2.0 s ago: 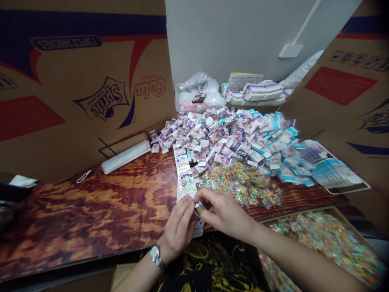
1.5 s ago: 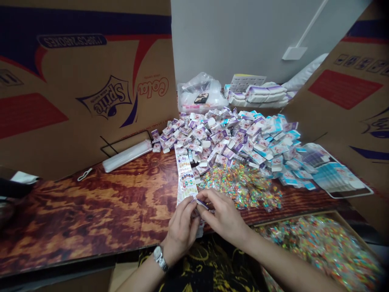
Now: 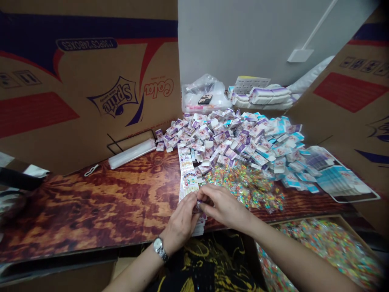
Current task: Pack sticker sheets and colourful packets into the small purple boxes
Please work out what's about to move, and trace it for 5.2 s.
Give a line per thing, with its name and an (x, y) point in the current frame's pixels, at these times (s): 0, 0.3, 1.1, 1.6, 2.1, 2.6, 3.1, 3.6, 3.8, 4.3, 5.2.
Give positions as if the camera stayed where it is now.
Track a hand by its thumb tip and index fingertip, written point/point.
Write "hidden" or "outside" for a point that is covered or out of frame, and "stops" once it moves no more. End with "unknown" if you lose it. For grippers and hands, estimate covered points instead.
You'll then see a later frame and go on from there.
small purple box: (198, 206) (197, 203) (196, 201) (199, 203) (198, 205) (193, 210) (197, 214) (196, 217) (197, 218) (195, 215) (193, 216)
left hand: (197, 213)/(199, 197) (195, 212)/(197, 196) (195, 209)/(194, 191) (193, 211)/(198, 196) (194, 215)/(200, 201) (195, 215)/(198, 207) (193, 210)/(196, 216) (191, 212)/(192, 217) (191, 212)/(193, 218) (189, 212)/(194, 215) (187, 215)/(191, 218)
right hand: (203, 203)/(200, 203) (202, 201)/(200, 201) (203, 201)/(198, 194) (202, 204)/(198, 199) (202, 204)/(198, 201) (201, 210)/(198, 207) (201, 214)/(197, 210) (201, 221)/(193, 215) (203, 221)/(193, 214) (204, 216)/(193, 211) (197, 224)/(193, 221)

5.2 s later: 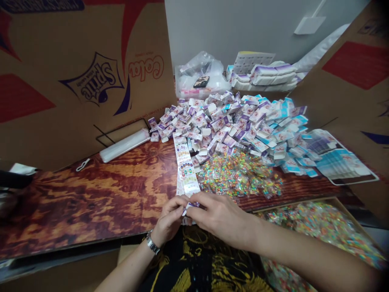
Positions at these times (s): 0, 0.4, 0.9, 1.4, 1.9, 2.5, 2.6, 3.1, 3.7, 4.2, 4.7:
small purple box: (190, 208) (183, 215) (186, 211) (192, 204) (190, 202) (189, 204) (188, 206) (187, 203) (188, 201) (186, 201) (188, 205)
left hand: (183, 209)/(187, 211) (181, 204)/(181, 213) (183, 205)/(184, 210) (189, 205)/(192, 202) (187, 205)/(190, 200) (185, 208)/(188, 202) (184, 207)/(187, 201) (185, 203)/(186, 199) (185, 200)/(188, 196) (184, 193)/(187, 190) (187, 202)/(187, 189)
right hand: (194, 217)/(190, 214) (195, 214)/(187, 208) (197, 211)/(189, 205) (200, 204)/(192, 200) (196, 202)/(191, 199) (194, 209)/(189, 204) (191, 210)/(188, 207) (193, 205)/(184, 203) (196, 204)/(188, 204) (196, 201)/(186, 194) (193, 200)/(185, 197)

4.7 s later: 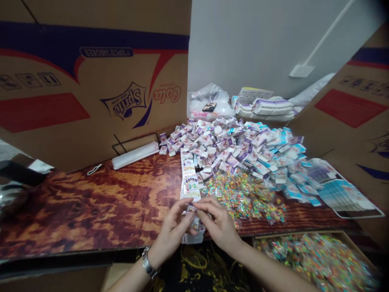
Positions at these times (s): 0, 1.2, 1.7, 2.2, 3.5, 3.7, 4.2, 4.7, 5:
small purple box: (193, 217) (151, 212) stops
long sticker sheet: (191, 188) (191, 188) (194, 197) (194, 199) (188, 203) (189, 202) (191, 210) (202, 207) (218, 191)
left hand: (193, 214)/(192, 202) (189, 201)/(192, 192) (197, 204)/(200, 208) (197, 204)/(205, 210) (194, 203)/(198, 199) (188, 199)/(193, 198) (194, 206)/(198, 206) (199, 211)/(201, 215) (213, 190)/(213, 185)
right hand: (198, 212)/(191, 208) (191, 184)/(187, 170) (192, 187)/(189, 177) (192, 193)/(188, 178) (200, 220)/(188, 213) (198, 222)/(189, 217) (200, 210)/(194, 208) (205, 208)/(205, 217) (222, 195)/(218, 200)

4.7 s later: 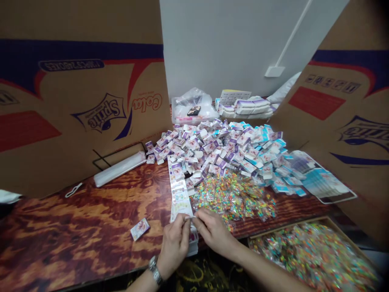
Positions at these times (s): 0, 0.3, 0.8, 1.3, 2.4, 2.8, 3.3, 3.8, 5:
small purple box: hidden hidden (183, 168) (182, 195) (184, 210) (181, 217) (177, 225) (179, 225) (181, 219)
long sticker sheet: (189, 218) (204, 200) (226, 190) hidden (201, 201) (200, 196) (196, 202) (196, 201) (190, 205)
colourful candy packet: hidden hidden hidden hidden (194, 209) (190, 205) (188, 214) (187, 214) (186, 217)
left hand: (188, 222)/(191, 226) (200, 198)/(201, 192) (186, 172)/(177, 167) (185, 204)/(183, 186) (183, 219)/(182, 199) (181, 217)/(186, 206) (175, 216)/(183, 214) (178, 215)/(186, 214) (185, 224)/(182, 204)
right hand: (194, 218)/(195, 227) (210, 202)/(207, 207) (226, 191)/(222, 191) (215, 193)/(207, 189) (198, 205)/(195, 201) (199, 200)/(196, 194) (195, 207)/(194, 202) (194, 207)/(189, 205) (195, 214)/(188, 211)

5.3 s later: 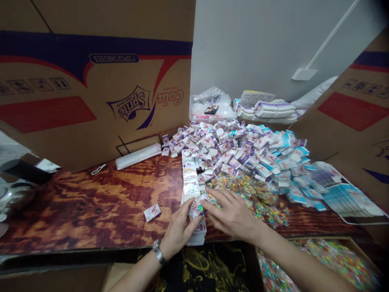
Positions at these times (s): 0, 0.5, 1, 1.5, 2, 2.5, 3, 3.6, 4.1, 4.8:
small purple box: (195, 210) (198, 210) (199, 211) (199, 212) (198, 214) (202, 215) (204, 212) (197, 213) (198, 214) (168, 209)
colourful candy packet: (200, 208) (206, 207) (208, 211) hidden hidden hidden hidden hidden hidden hidden
left hand: (198, 217)/(196, 198) (200, 218)/(199, 199) (199, 220)/(199, 199) (199, 222)/(200, 201) (199, 224)/(200, 202) (202, 223)/(205, 203) (198, 223)/(205, 208) (194, 220)/(198, 205) (195, 218)/(195, 198) (169, 215)/(168, 198)
right hand: (211, 212)/(203, 202) (213, 209)/(210, 209) (215, 214)/(210, 212) (213, 213)/(206, 208) (212, 216)/(205, 214) (216, 215)/(203, 206) (209, 211)/(210, 195) (203, 213)/(196, 206) (203, 211)/(196, 207) (207, 190)/(202, 181)

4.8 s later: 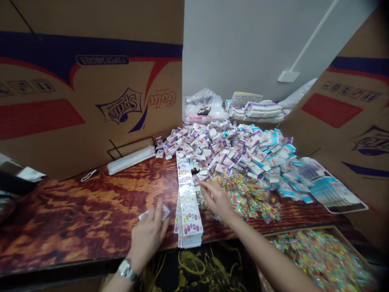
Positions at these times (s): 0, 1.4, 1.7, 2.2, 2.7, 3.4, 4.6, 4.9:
small purple box: (164, 212) (184, 203) (183, 204) (180, 204) (172, 196) (166, 189) (160, 192) (160, 192)
left hand: (166, 218)/(164, 201) (183, 211)/(182, 194) (184, 212)/(181, 196) (182, 210)/(177, 189) (174, 205)/(170, 190) (163, 191)/(162, 183) (182, 200)/(184, 189) (187, 208)/(189, 194)
right hand: (203, 190)/(198, 181) (192, 199)/(186, 193) (190, 200)/(182, 196) (191, 211)/(184, 195) (186, 209)/(177, 198) (185, 194)/(182, 174) (209, 197)/(201, 191) unknown

